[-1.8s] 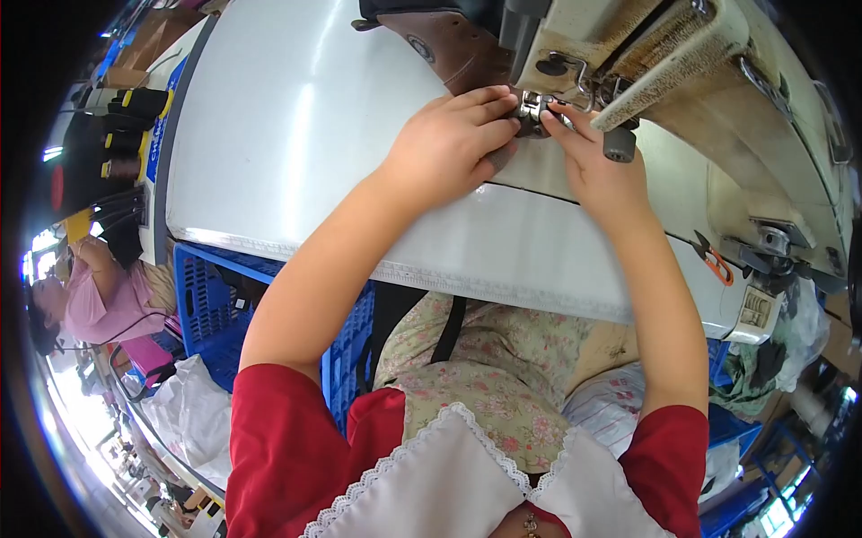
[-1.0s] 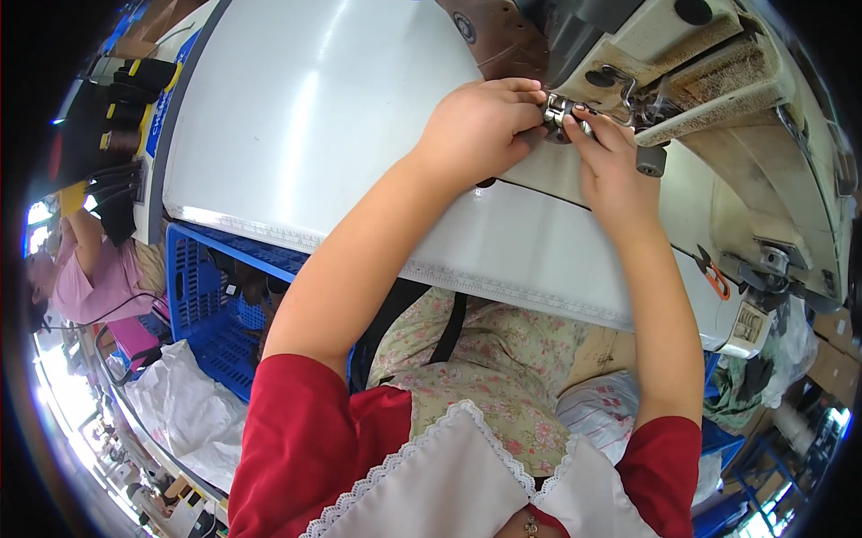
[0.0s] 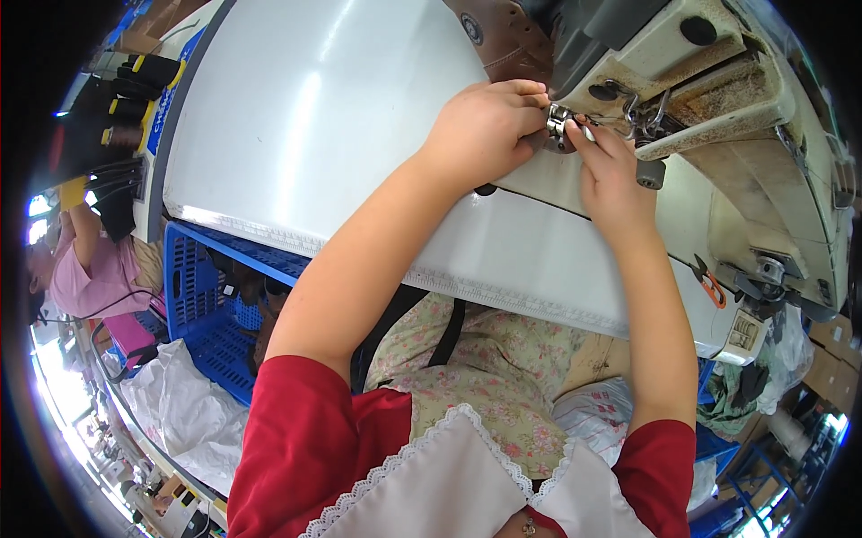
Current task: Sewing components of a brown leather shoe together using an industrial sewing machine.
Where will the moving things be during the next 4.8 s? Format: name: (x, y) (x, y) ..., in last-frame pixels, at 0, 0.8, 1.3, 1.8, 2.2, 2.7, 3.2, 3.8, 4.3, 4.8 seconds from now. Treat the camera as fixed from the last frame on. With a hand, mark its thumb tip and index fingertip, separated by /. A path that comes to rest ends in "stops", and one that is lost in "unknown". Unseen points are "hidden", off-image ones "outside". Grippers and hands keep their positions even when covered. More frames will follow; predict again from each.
brown leather shoe upper with black trim: (506, 38) (492, 22) (481, 9) (484, 6) (485, 8) outside outside (394, 51) stops
orange thread snips: (708, 282) (708, 282) (708, 282) (708, 282) (708, 282) (708, 282) (689, 278) (828, 338) (833, 305) (817, 315)
left hand: (537, 133)/(539, 122) (524, 136)/(531, 128) (522, 142)/(532, 133) (524, 139)/(533, 131) (521, 139)/(531, 131) (472, 105)/(497, 91) (491, 94)/(505, 86) (462, 113)/(483, 74) unknown
right hand: (586, 153)/(568, 127) (576, 139)/(575, 145) (585, 161)/(563, 126) (579, 155)/(572, 141) (581, 150)/(575, 144) (679, 284)/(687, 265) (694, 298)/(701, 294) (834, 316)/(831, 309) (832, 284)/(828, 291) (819, 292)/(810, 297)

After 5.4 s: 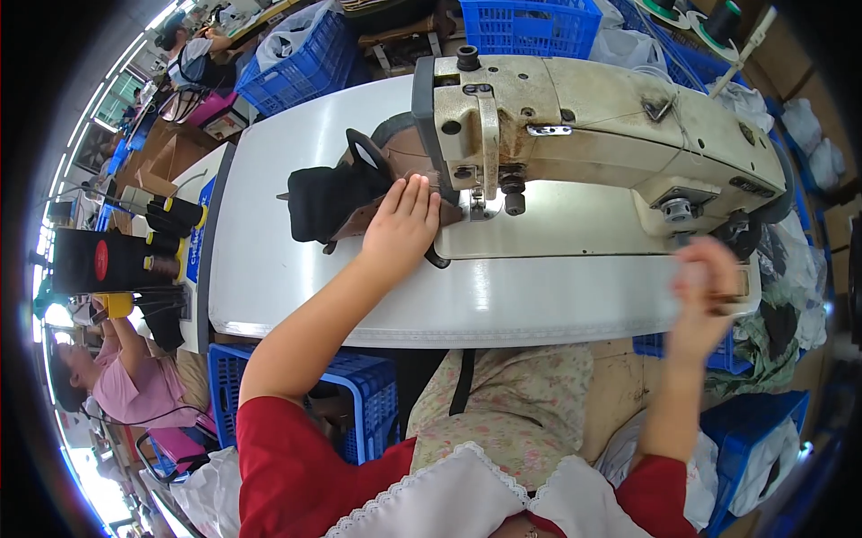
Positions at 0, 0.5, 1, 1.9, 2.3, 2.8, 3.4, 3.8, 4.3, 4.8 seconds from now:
brown leather shoe upper with black trim: (361, 192) (371, 184) (364, 181) (313, 204) (281, 210) (265, 255) (272, 271) (279, 277) (282, 282) (284, 283)
orange thread snips: (721, 299) (459, 226) (533, 253) (415, 224) (427, 230) (448, 287) (448, 308) (413, 315) stops
left hand: (421, 221)/(432, 194) (444, 226)/(444, 190) (426, 216)/(427, 186) (358, 246)/(361, 216) (309, 249)/(313, 211) (219, 324)/(200, 269) (220, 357)/(199, 291) (233, 374)/(200, 307) (241, 383)/(214, 327) (243, 386)/(213, 330)
right hand: (688, 266)/(696, 243) (431, 216)/(503, 153) (484, 244)/(488, 203) (433, 237)/(419, 213) (434, 248)/(427, 217) (432, 309)/(433, 261) (438, 333)/(433, 284) (428, 341)/(410, 298) (424, 332)/(409, 293) unknown

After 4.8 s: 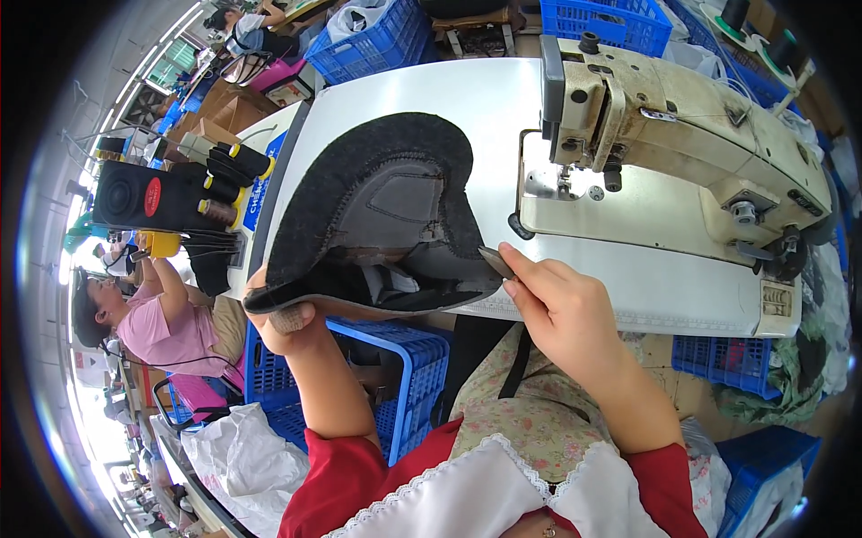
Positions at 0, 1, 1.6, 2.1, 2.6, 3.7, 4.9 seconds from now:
brown leather shoe upper with black trim: (377, 222) (369, 226) (325, 393) hidden hidden hidden hidden
orange thread snips: (504, 270) (509, 273) (585, 302) (762, 307) (768, 297) stops
brown leather shoe upper with black lining: hidden hidden hidden hidden hidden (624, 533) (609, 422)
left hand: (309, 325)/(287, 260) (298, 338)/(279, 262) (315, 379)/(312, 377) (357, 322)/(357, 305) (491, 257)/(542, 222) (519, 266)/(557, 232) (583, 382)/(625, 367)

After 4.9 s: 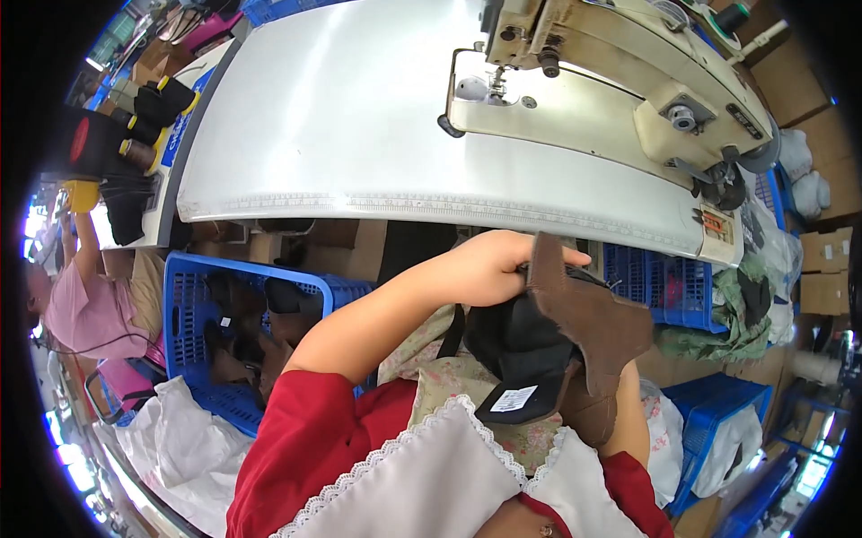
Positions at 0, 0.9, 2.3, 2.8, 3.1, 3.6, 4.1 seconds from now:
brown leather shoe upper with black lining: (566, 339) (538, 355) (493, 267) (493, 267) (490, 263) (486, 240) (490, 218)
black U-shaped strip: hidden hidden (751, 194) (747, 203) (772, 213) (755, 274) (723, 227)
left hand: (535, 283)/(581, 262) (514, 306)/(564, 297) (465, 219)/(478, 214) (468, 221)/(478, 214) (466, 216)/(477, 214) (459, 172)/(469, 173) (441, 165)/(459, 146)
right hand: (549, 322)/(556, 294) (504, 333)/(501, 314) (743, 192)/(747, 201) (750, 198)/(746, 197) (773, 217)/(772, 214) (747, 290)/(751, 283) (716, 248)/(722, 231)

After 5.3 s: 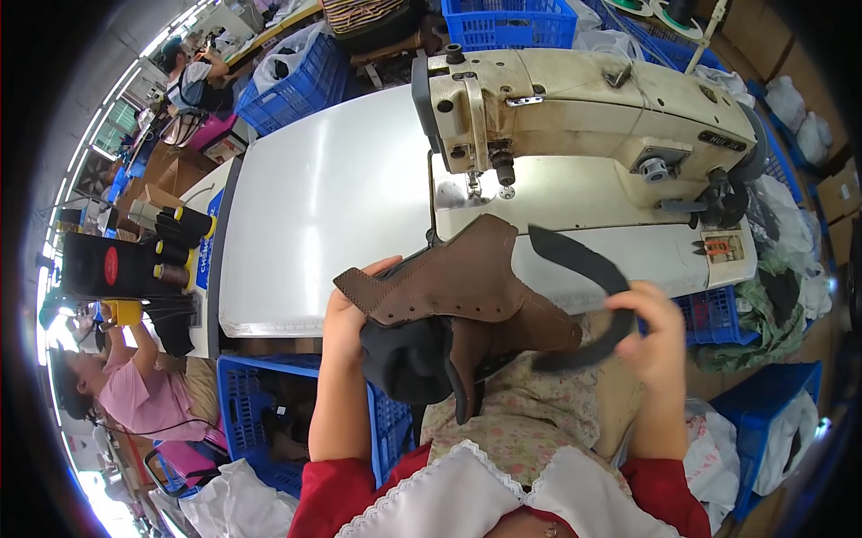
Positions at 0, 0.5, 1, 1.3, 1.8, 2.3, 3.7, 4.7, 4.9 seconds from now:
brown leather shoe upper with black lining: (444, 309) (417, 323) (427, 313) (430, 288) (418, 285) (418, 282) (431, 277) (436, 270) (435, 270)
black U-shaped strip: (620, 293) (550, 305) (546, 296) (573, 272) (509, 281) (494, 296) (521, 280) (525, 291) (529, 287)
left hand: (386, 293)/(393, 258) (335, 274)/(395, 266) (432, 297)/(450, 252) (430, 265)/(441, 246) (422, 256)/(435, 248) (438, 247)/(441, 236) (456, 218)/(452, 214) (457, 212)/(436, 216) (456, 212)/(435, 217)
right hand: (614, 328)/(613, 310) (531, 330)/(540, 315) (521, 317)/(529, 306) (551, 284)/(550, 282) (500, 287)/(496, 266) (493, 305)/(490, 275) (513, 248)/(511, 231) (499, 233)/(506, 228) (497, 235)/(507, 228)

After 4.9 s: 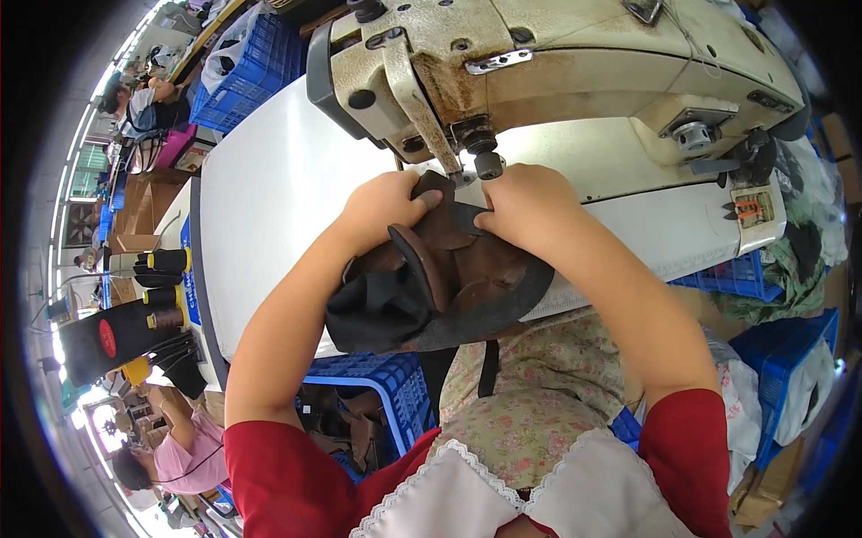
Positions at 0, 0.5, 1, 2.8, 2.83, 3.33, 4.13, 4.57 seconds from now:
brown leather shoe upper with black lining: (424, 266) (430, 267) (431, 268) (439, 256) (439, 256) (442, 252) stops
black U-shaped strip: (536, 276) (534, 270) (536, 270) (544, 240) (544, 240) (548, 234) stops
left hand: (437, 195)/(414, 201) (441, 194)/(417, 204) (441, 195)/(417, 204) (438, 173)/(421, 180) (438, 174)/(421, 181) (440, 169)/(421, 179) stops
right hand: (491, 217)/(501, 206) (488, 200)/(489, 189) (484, 202)/(489, 191) (477, 178)/(483, 161) (477, 178)/(483, 160) (479, 178)/(488, 157) (482, 178)/(492, 152) (477, 171)/(487, 154)

